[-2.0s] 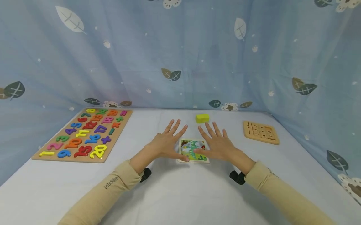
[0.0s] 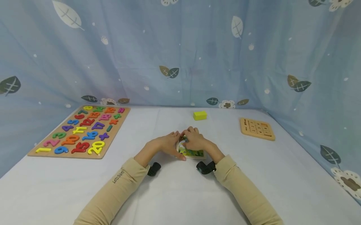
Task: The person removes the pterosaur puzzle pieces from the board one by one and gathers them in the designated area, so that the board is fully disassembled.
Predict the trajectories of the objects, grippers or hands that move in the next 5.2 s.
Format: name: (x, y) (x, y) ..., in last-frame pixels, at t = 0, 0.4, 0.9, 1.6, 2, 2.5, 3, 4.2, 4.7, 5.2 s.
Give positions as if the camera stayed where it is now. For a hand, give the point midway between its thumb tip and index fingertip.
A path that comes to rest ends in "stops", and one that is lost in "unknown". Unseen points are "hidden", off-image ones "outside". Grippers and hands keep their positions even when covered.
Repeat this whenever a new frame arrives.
puzzle piece with brown and green tree: (182, 138) (182, 138) (182, 138) (182, 138) (182, 138) (183, 138) (182, 136) (184, 136) (184, 135) (191, 134)

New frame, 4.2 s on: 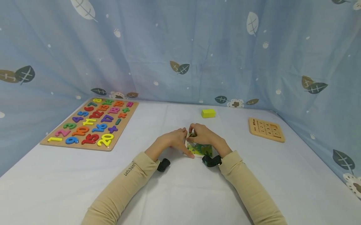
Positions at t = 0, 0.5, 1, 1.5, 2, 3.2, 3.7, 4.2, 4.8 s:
puzzle piece with brown and green tree: (192, 133) (193, 133) (200, 131) (214, 131) (225, 131) (224, 137) (223, 136) hidden hidden
right hand: (187, 138) (187, 137) (194, 135) (208, 135) (221, 133) (220, 139) (220, 136) (214, 135) (195, 138)

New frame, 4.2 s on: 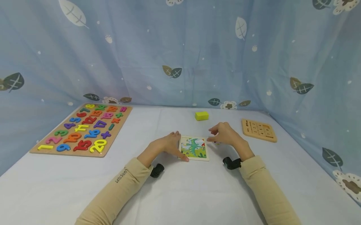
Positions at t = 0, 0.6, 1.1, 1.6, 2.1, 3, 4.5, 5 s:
puzzle piece with teal pterosaur head: (194, 141) (194, 141) (193, 140) (193, 139) (193, 140) (192, 141) (216, 137) (223, 138)
right hand: (207, 137) (189, 140) (188, 143) (189, 143) (189, 143) (187, 147) (216, 138) (223, 140)

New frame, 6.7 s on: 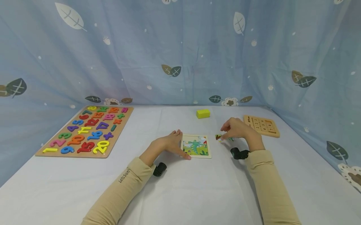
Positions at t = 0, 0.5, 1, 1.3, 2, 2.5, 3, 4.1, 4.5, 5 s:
pale blue puzzle piece with red spot: (204, 139) (204, 139) (204, 139) (204, 139) (203, 138) (202, 138) (202, 137) (223, 133) (230, 133) (240, 134)
right hand: (220, 136) (208, 139) (200, 142) (200, 142) (200, 141) (198, 140) (198, 140) (220, 133) (228, 133) (238, 135)

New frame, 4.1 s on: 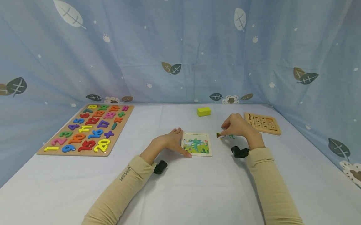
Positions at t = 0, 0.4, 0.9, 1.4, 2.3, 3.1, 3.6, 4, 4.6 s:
pale blue puzzle piece with red spot: (224, 131) (231, 131) (241, 132) (242, 134) stops
right hand: (221, 131) (229, 131) (239, 133) (240, 135) (236, 133) (194, 135) (184, 142) stops

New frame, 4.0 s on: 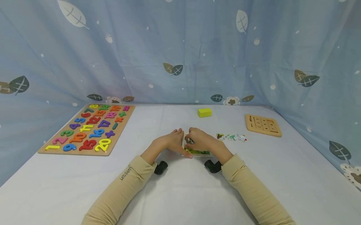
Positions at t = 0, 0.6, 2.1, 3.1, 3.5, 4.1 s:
puzzle piece with teal wing and greenery: (190, 141) (191, 139) (192, 138) (222, 141) stops
right hand: (185, 147) (184, 145) (186, 142) (217, 145) stops

